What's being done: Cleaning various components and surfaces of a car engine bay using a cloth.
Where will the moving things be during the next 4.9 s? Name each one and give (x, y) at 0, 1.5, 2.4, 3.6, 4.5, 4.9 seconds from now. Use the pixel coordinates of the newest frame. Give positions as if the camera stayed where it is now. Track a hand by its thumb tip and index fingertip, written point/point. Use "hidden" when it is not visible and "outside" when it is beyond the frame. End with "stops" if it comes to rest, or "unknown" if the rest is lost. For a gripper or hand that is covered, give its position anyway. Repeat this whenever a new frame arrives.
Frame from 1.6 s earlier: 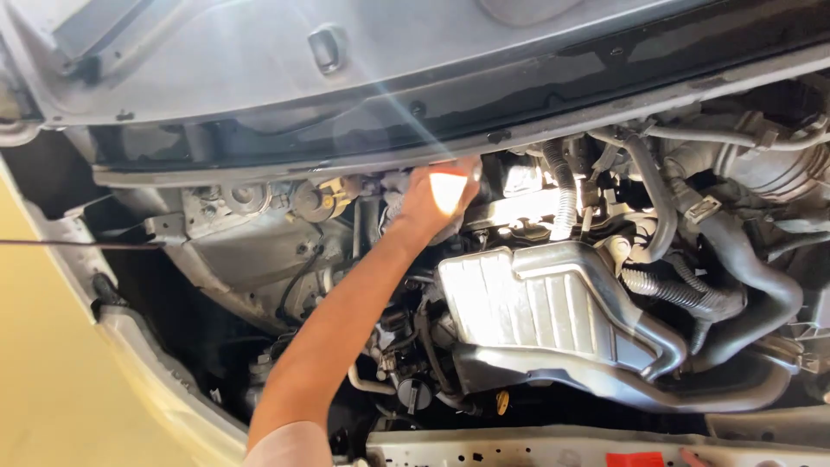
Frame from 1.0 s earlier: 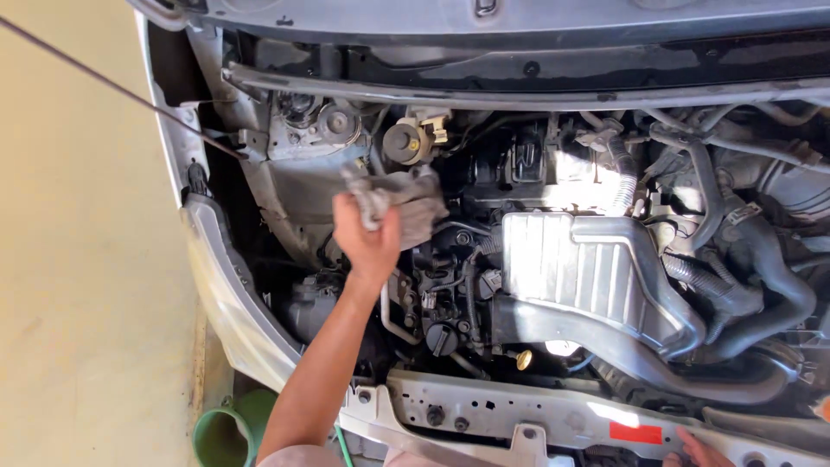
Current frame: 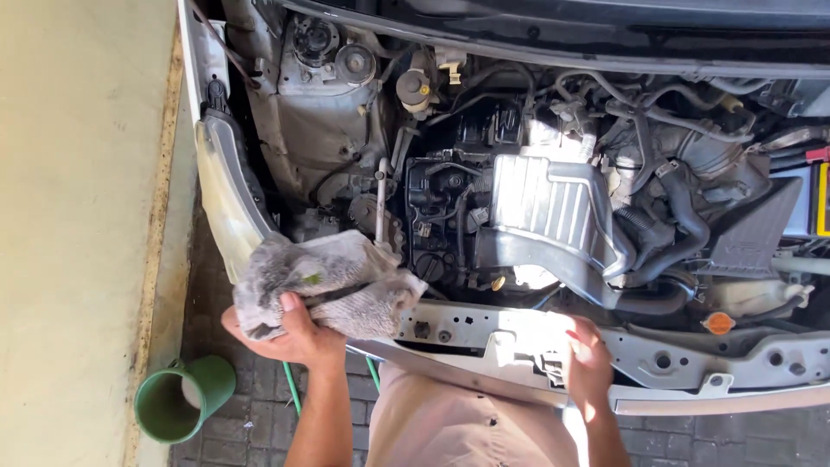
gray cleaning cloth: (327, 285) (392, 312) (524, 352) (647, 336) (586, 359) (729, 338)
left hand: (287, 300)/(260, 301) (352, 316)/(337, 308) (519, 352)/(515, 324) (621, 330)/(628, 305) (582, 373)/(595, 357) (668, 356)/(663, 327)
right hand: (566, 338)/(564, 320) (454, 323)/(453, 317) (533, 367)/(541, 313) (641, 354)/(648, 326) (584, 354)/(599, 327) (757, 350)/(780, 352)

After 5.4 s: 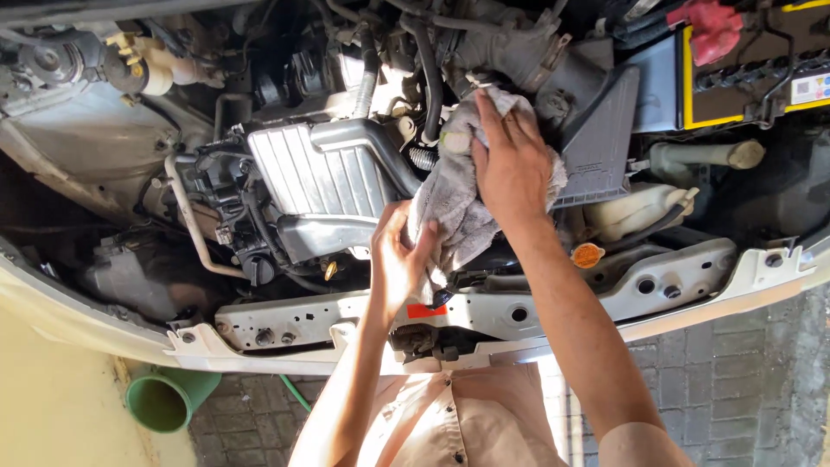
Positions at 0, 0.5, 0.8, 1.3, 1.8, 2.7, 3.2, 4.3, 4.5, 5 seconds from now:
gray cleaning cloth: (469, 188) (464, 192) (466, 202) (478, 229) (488, 229) (482, 242) (498, 229) (524, 245) (559, 214) (537, 237)
left hand: (434, 224)/(424, 207) (435, 226)/(429, 206) (436, 227)/(429, 203) (442, 234)/(436, 209) (444, 237)/(441, 213) (442, 238)/(442, 215) (442, 238)/(443, 216) (485, 257)/(488, 220) (505, 252)/(513, 223) (491, 259)/(498, 234)
right hand: (470, 149)/(482, 90) (480, 153)/(501, 95) (491, 160)/(510, 106) (519, 219)/(528, 183) (529, 230)/(545, 200) (505, 248)/(500, 220) (495, 235)/(532, 196) (514, 251)/(533, 232) (554, 224)/(586, 195) (535, 247)/(554, 223)

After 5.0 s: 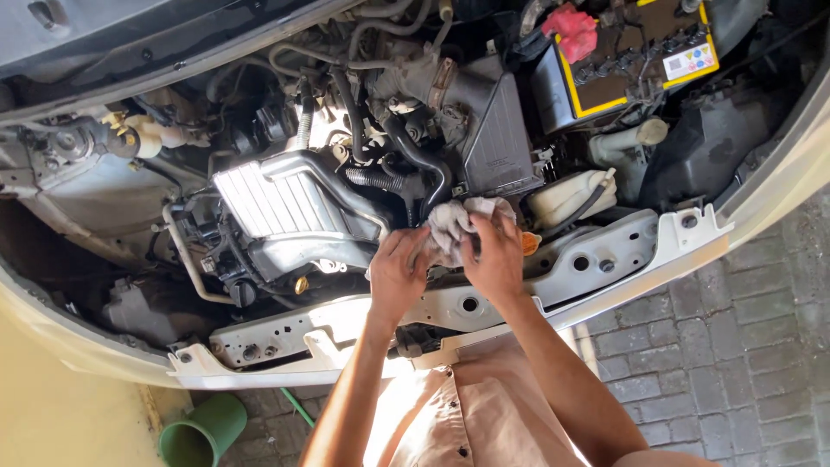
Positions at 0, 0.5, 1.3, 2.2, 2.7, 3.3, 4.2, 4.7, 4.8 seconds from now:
gray cleaning cloth: (464, 227) (508, 265) (414, 276) (670, 193) (564, 95) (549, 99) (538, 102) (544, 86) (549, 81)
left hand: (423, 252)/(424, 228) (458, 318)/(460, 294) (384, 319)/(382, 299) (359, 230)/(360, 222) (346, 230)/(332, 207) (346, 233)/(333, 208) (350, 233)/(337, 207) stops
right hand: (471, 237)/(480, 213) (514, 252)/(539, 238) (430, 278)/(428, 261) (665, 152)/(646, 128) (557, 44)/outside (496, 87)/(502, 73) (498, 106)/(494, 78) (513, 85)/(505, 56) (520, 74)/(508, 48)

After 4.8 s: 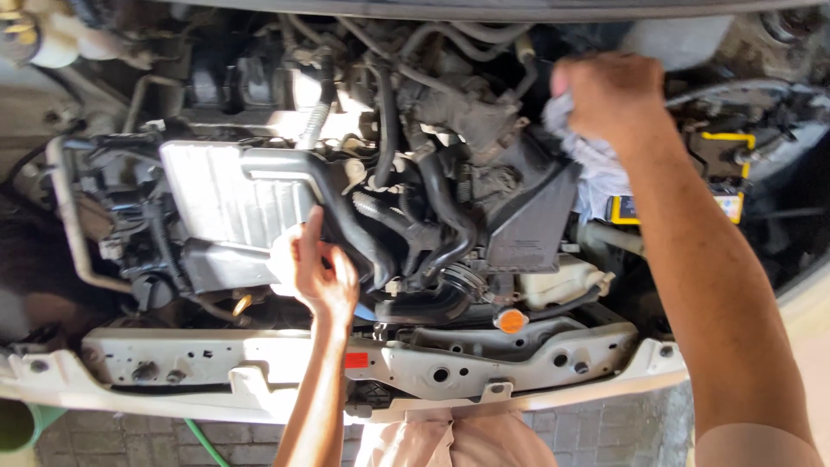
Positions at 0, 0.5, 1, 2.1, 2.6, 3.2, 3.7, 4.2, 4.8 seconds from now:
gray cleaning cloth: (590, 158) (585, 150) (583, 152) (533, 176) (539, 197) (552, 314) (460, 322) (461, 354) (505, 320)
left hand: (320, 246)/(311, 215) (320, 250)/(310, 221) (318, 250)/(308, 221) (312, 244)/(300, 214) (311, 245)/(302, 215) (328, 255)/(321, 232) (453, 357)/(448, 311) (452, 374)/(448, 347) (416, 321)/(413, 293)
right hand: (565, 138)/(562, 104) (562, 148)/(558, 107) (570, 146)/(566, 101) (530, 167)/(534, 141) (540, 191)/(524, 177) (586, 325)/(620, 312) (526, 348)/(534, 316) (476, 351)/(483, 314) (589, 340)/(566, 306)

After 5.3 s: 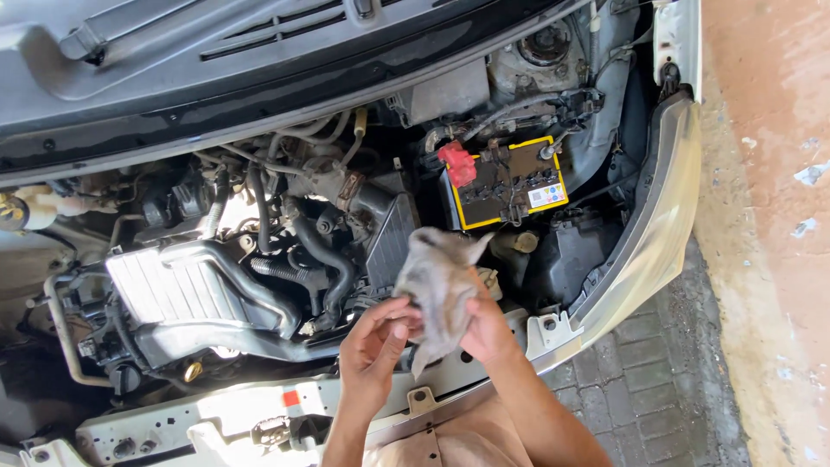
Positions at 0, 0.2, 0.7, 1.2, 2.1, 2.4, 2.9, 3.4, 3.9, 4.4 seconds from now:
gray cleaning cloth: (438, 292) (508, 225) (534, 92) (527, 102) (548, 94) (642, 102) (503, 278) (467, 335) (433, 403) (419, 397)
left hand: (402, 329)/(401, 301) (385, 335)/(390, 314) (368, 352)/(370, 335) (367, 353)/(369, 339) (356, 368)/(357, 354) (375, 346)/(378, 332) (519, 336)/(483, 274) (406, 373)/(382, 341) (372, 447)/(351, 392) (337, 459)/(321, 405)
right hand: (462, 306)/(449, 265) (559, 224)/(528, 189) (540, 53)/(554, 17) (522, 69)/(501, 45) (564, 66)/(550, 42) (658, 112)/(675, 58) (530, 299)/(527, 244) (559, 307)/(528, 275) (508, 386)/(475, 335) (496, 352)/(472, 342)

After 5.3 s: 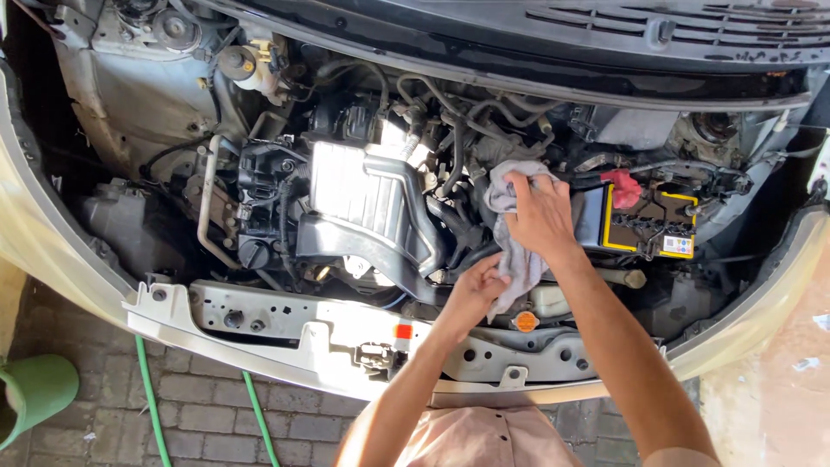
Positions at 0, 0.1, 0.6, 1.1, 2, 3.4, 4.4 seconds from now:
gray cleaning cloth: (516, 231) (517, 222) (512, 223) (515, 217) (512, 221) (554, 218) (518, 212)
left hand: (507, 283)/(508, 257) (509, 277)/(510, 252) (503, 275)/(507, 252) (500, 274)/(505, 254) (498, 278)/(505, 256) (490, 270)/(500, 256) (492, 253)/(496, 234)
right hand: (511, 207)/(518, 173) (506, 203)/(508, 164) (501, 191)/(493, 170) (504, 185)/(498, 158) (504, 182)/(498, 163) (602, 193)/(609, 165) (522, 157)/(527, 156)

